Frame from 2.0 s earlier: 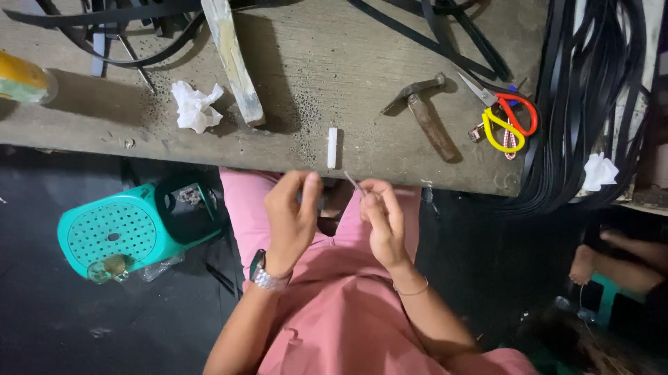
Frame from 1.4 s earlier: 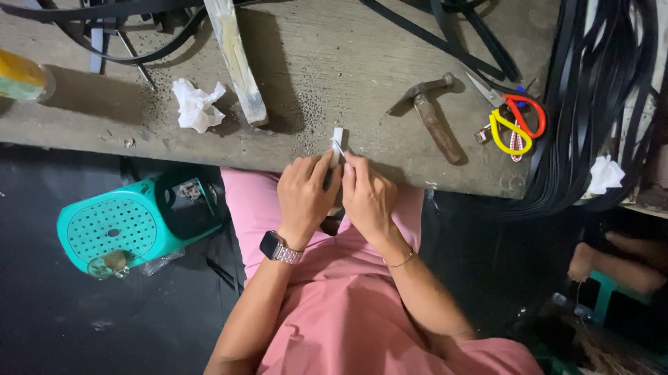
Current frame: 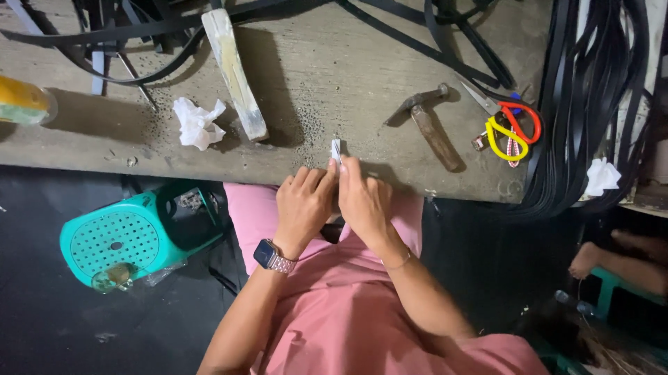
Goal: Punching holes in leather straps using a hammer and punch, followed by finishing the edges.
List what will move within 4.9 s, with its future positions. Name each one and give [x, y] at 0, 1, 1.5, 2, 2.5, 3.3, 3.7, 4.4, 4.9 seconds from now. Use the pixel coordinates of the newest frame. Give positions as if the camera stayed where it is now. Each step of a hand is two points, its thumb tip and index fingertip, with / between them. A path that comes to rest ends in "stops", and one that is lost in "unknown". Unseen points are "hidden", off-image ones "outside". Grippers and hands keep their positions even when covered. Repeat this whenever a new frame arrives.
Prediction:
thin metal hole punch: [340, 160] [344, 163] [342, 156] [341, 153] [352, 147] [374, 173] [378, 181] [397, 176] [375, 178]
small white stick: [335, 155] [337, 156] [336, 155] [337, 155] [338, 158] [281, 137] stops
left hand: [333, 178]/[335, 166] [337, 177]/[335, 165] [336, 177]/[336, 165] [337, 177]/[336, 165] [338, 178]/[337, 165] [363, 187]/[363, 180] [352, 174]/[358, 176] [401, 182]/[406, 185] [376, 175]/[378, 179]
right hand: [340, 169]/[341, 161] [347, 176]/[342, 165] [343, 165]/[340, 158] [344, 172]/[340, 160] [356, 158]/[351, 152] [387, 183]/[376, 176] [387, 191]/[380, 184] [530, 189]/[536, 184] [563, 181]/[565, 180]

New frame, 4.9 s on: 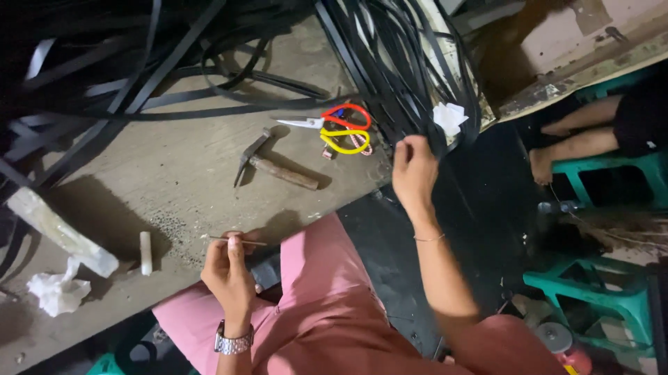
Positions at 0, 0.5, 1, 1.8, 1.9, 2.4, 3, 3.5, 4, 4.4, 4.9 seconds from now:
thin metal hole punch: [236, 241] [267, 274] [232, 291] [219, 271] [218, 261] [219, 250] [176, 273] [177, 222] [182, 209] [185, 210] [202, 207]
long black leather strap: [402, 115] [271, 132] [206, 164] [196, 166] [186, 171] [180, 169] [195, 166] stops
left hand: [232, 239]/[242, 239] [262, 265]/[281, 271] [221, 280]/[243, 288] [213, 260]/[235, 265] [215, 251]/[234, 252] [219, 245]/[239, 250] [179, 274]/[188, 265] [165, 216]/[181, 217] [171, 205]/[185, 204] [179, 205]/[192, 206] [202, 210]/[210, 209]
right hand: [401, 144]/[404, 142] [274, 197]/[267, 191] [194, 205]/[219, 198] [162, 130]/[160, 94] [177, 181]/[166, 168] [227, 231]/[204, 222] [227, 249]/[201, 208] stops

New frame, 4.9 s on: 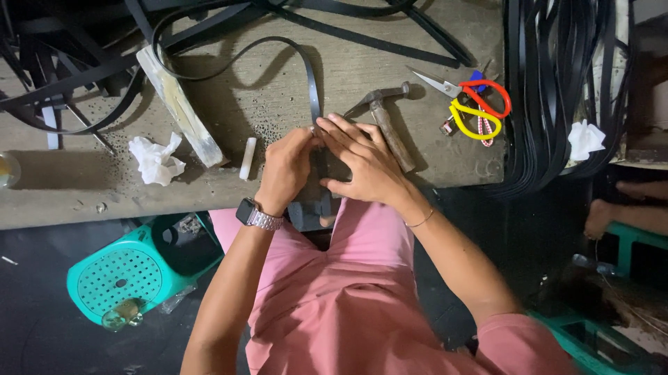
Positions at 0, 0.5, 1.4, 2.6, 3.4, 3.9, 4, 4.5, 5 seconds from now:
thin metal hole punch: [312, 134] [321, 135] [324, 144] [302, 129] [308, 130] [318, 135] stops
wooden-handled hammer: [386, 126] [386, 126] [390, 167] [398, 119] [398, 119] [397, 113] [405, 114] [399, 170] [397, 112]
left hand: [311, 138]/[319, 140] [311, 140]/[326, 142] [314, 147]/[322, 153] [299, 124]/[308, 127] [309, 129]/[316, 137] [311, 138]/[320, 144] stops
right hand: [320, 183]/[319, 135] [344, 156]/[343, 135] [381, 183]/[388, 171] [322, 178]/[328, 145] [323, 179]/[327, 146] [396, 125]/[409, 107] [401, 118]/[412, 108] [388, 179]/[393, 173] [396, 120]/[407, 100]

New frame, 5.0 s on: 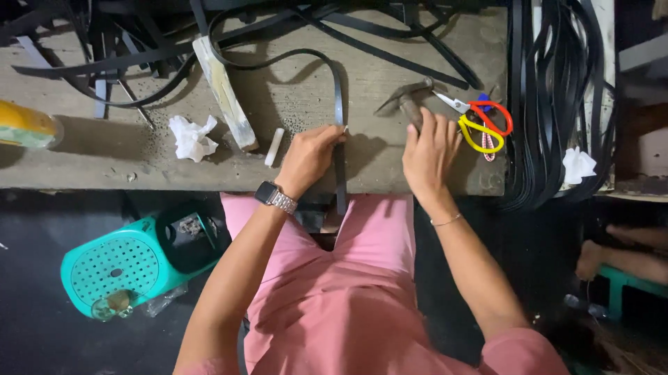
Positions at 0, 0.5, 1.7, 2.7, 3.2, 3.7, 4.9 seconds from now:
thin metal hole punch: [344, 129] [325, 118] [335, 123] [343, 134] [345, 133] [342, 130] [331, 122]
wooden-handled hammer: [414, 116] [418, 116] [418, 116] [391, 145] [397, 135] [410, 112] [410, 112]
left hand: [335, 135]/[342, 139] [323, 114]/[333, 118] [334, 123]/[340, 128] [331, 138]/[341, 142] [332, 137]/[339, 144] [336, 133]/[341, 138] [334, 121]/[336, 128]
right hand: [411, 126]/[422, 109] [340, 168]/[345, 138] [339, 173]/[344, 141] [388, 166]/[396, 153] [396, 153]/[402, 146] [350, 150]/[352, 128] [336, 169]/[344, 136]

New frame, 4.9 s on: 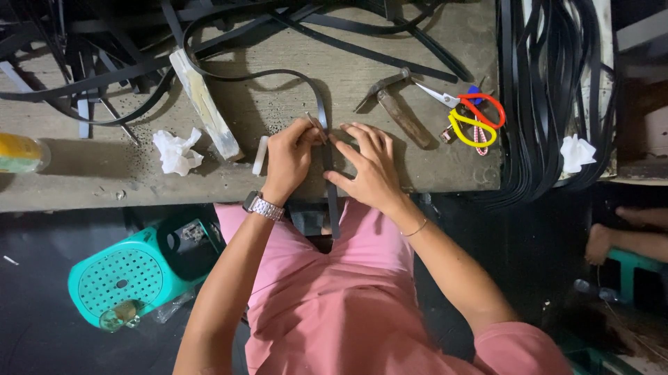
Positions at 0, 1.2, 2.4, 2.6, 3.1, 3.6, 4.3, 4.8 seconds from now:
wooden-handled hammer: [397, 110] [356, 135] [400, 112] stops
right hand: [326, 174]/[331, 139] [360, 156]/[366, 136] [327, 161]/[329, 136] [328, 167]/[332, 143] [328, 169]/[332, 144] [328, 169]/[333, 144] [330, 172]/[334, 145] [333, 161]/[338, 142]

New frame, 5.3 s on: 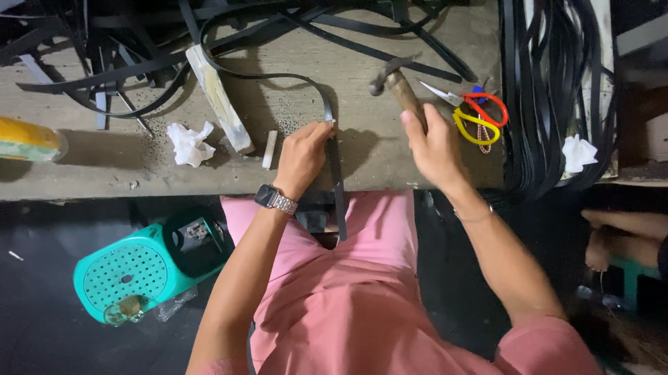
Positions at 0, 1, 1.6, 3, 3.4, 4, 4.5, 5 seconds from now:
thin metal hole punch: [333, 124] [334, 124] [307, 111] [325, 121] [332, 128] [335, 127] stops
wooden-handled hammer: [408, 100] [410, 100] [409, 101] [409, 101] [409, 101] [382, 126] [375, 124] [406, 105]
left hand: [329, 130]/[331, 132] [327, 131]/[331, 136] [309, 110]/[317, 115] [325, 123]/[330, 126] [328, 129]/[334, 133] stops
right hand: [404, 115]/[414, 131] [407, 113]/[417, 99] [334, 161]/[333, 131] [330, 173]/[337, 139] [348, 145]/[352, 126] [381, 140]/[384, 132] [382, 137]/[391, 142] [350, 132]/[347, 121]

